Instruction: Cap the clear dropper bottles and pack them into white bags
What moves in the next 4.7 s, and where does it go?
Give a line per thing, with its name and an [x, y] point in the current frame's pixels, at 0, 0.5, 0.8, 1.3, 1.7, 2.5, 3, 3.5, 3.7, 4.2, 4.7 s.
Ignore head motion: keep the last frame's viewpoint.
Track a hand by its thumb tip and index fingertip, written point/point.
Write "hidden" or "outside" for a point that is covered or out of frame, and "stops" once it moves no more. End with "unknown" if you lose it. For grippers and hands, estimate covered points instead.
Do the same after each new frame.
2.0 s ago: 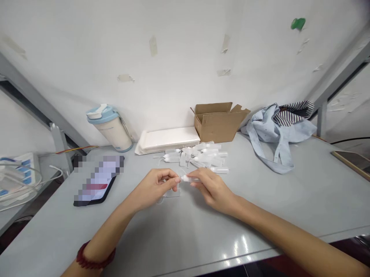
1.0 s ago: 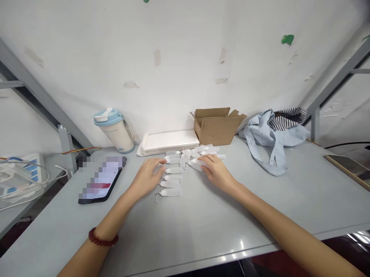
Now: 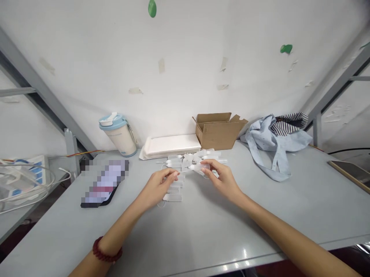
clear dropper bottle with white cap: [199, 167] [196, 171] [195, 174] [194, 174] [195, 174] [195, 180] [194, 181] [195, 177] [193, 180] [194, 181] [194, 178]
left hand: [178, 173]/[181, 178] [180, 178]/[181, 188] [181, 177]/[182, 188] [181, 178]/[183, 188] [181, 178]/[182, 189] [182, 182]/[183, 193] [185, 186]/[183, 199] [184, 179]/[182, 190] [185, 182]/[183, 194] [185, 184]/[182, 197] [183, 179]/[184, 189]
right hand: [204, 169]/[200, 166] [201, 170]/[198, 170] [200, 170]/[197, 173] [200, 170]/[197, 174] [200, 169]/[197, 175] [200, 173]/[201, 182] [200, 177]/[195, 181] [201, 173]/[196, 176] [200, 176]/[195, 179] [201, 177]/[194, 180] [201, 174]/[194, 180]

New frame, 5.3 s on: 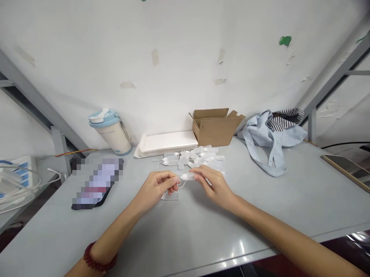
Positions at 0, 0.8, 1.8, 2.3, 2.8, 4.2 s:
clear dropper bottle with white cap: [188, 176] [189, 176] [174, 167] [175, 171] stops
clear dropper bottle with white cap: hidden hidden [195, 167] [195, 166] [197, 168] [191, 174]
left hand: [180, 178]/[179, 190] [180, 175]/[178, 186] [162, 166]/[161, 173] [163, 167]/[165, 172] [169, 170]/[172, 170] [176, 173]/[181, 174]
right hand: [197, 176]/[189, 175] [196, 175]/[189, 174] [196, 175]/[191, 166] [197, 176]/[191, 171] [200, 172]/[197, 174] [197, 172]/[194, 169]

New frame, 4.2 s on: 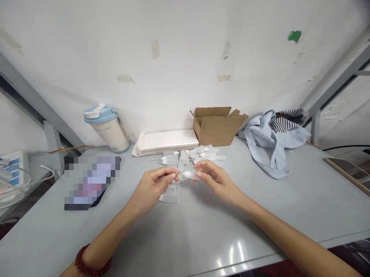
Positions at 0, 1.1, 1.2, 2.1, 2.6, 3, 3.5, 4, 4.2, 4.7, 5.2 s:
clear dropper bottle with white cap: [191, 175] [190, 175] [190, 175] [190, 176] [188, 178] stops
left hand: [175, 173]/[180, 174] [177, 174]/[181, 177] [177, 174]/[181, 178] [178, 174]/[182, 178] [178, 178]/[180, 185] [178, 181]/[181, 188] [177, 178]/[179, 185] [178, 179]/[177, 189] [178, 178]/[178, 187] [180, 181]/[177, 191] [177, 179]/[178, 186]
right hand: [197, 172]/[193, 169] [196, 173]/[191, 174] [196, 173]/[191, 174] [196, 173]/[191, 175] [196, 176]/[192, 179] [195, 180]/[190, 182] [195, 178]/[190, 180] [194, 180]/[189, 181] [194, 179]/[189, 179] [194, 179]/[188, 180] [193, 176]/[187, 180]

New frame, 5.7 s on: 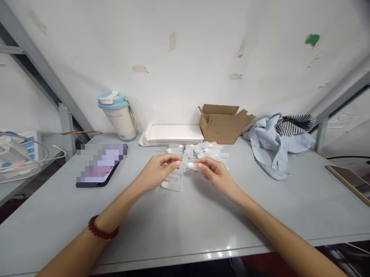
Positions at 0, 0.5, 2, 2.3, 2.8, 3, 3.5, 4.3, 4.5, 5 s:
clear dropper bottle with white cap: [194, 165] [192, 172] [182, 170] stops
clear dropper bottle with white cap: hidden hidden hidden [195, 156] [196, 159] [195, 161] [195, 163] [195, 163] [195, 163] [192, 166]
left hand: [182, 162]/[183, 164] [185, 170]/[182, 177] [160, 155]/[165, 154] [171, 157]/[172, 152] [182, 162]/[180, 173] [183, 162]/[181, 173] [183, 162]/[181, 173] [182, 163]/[182, 174] [182, 163]/[182, 173] [181, 167]/[182, 178]
right hand: [199, 163]/[194, 167] [196, 169]/[190, 173] [180, 149]/[180, 149] [193, 159]/[191, 155] [199, 161]/[193, 157] [198, 164]/[192, 159] [198, 165]/[192, 160] [197, 165]/[191, 161] [197, 166]/[191, 161] [200, 166]/[190, 166]

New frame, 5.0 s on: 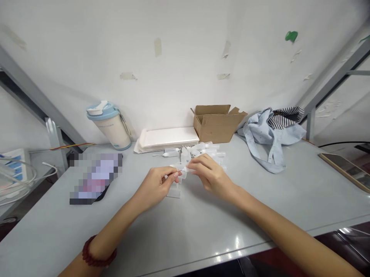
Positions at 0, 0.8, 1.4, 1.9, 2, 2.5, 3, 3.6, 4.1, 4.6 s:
clear dropper bottle with white cap: [190, 170] [190, 169] [188, 170] [188, 169] [191, 164] [190, 171] [187, 167] [186, 170] [178, 174] [172, 179]
left hand: [179, 172]/[180, 184] [179, 172]/[181, 180] [178, 171]/[178, 178] [180, 172]/[179, 173] [180, 172]/[179, 170] [180, 172]/[179, 180] [174, 163]/[176, 170] [177, 170]/[175, 178] [167, 170]/[165, 179] [154, 159]/[155, 162]
right hand: [197, 169]/[187, 170] [196, 172]/[187, 170] [192, 169]/[188, 169] [192, 169]/[188, 168] [193, 167]/[188, 166] [193, 170]/[188, 171] [191, 167]/[186, 167] [191, 171]/[186, 171] [185, 182]/[181, 173] [182, 186]/[178, 184]

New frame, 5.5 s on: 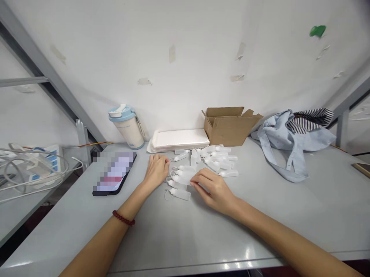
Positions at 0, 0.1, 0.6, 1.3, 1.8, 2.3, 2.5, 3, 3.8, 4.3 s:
clear dropper bottle with white cap: hidden hidden hidden [193, 181] [201, 174] [200, 174] [200, 176] [200, 176] [201, 181] [201, 176]
left hand: [168, 162]/[168, 163] [167, 162]/[168, 162] [159, 157]/[163, 159] [179, 167]/[184, 170] [181, 165]/[184, 163] [189, 170]/[190, 170] [189, 170]/[188, 169] [190, 171]/[189, 170] [193, 176]/[192, 173] [191, 172]/[193, 177]
right hand: [196, 183]/[191, 186] [196, 183]/[191, 186] [201, 176]/[196, 178] [191, 187]/[187, 175] [199, 178]/[194, 172] [201, 179]/[195, 172] [201, 180]/[194, 174] [202, 180]/[195, 176] [202, 184]/[197, 186] [202, 181]/[196, 177]

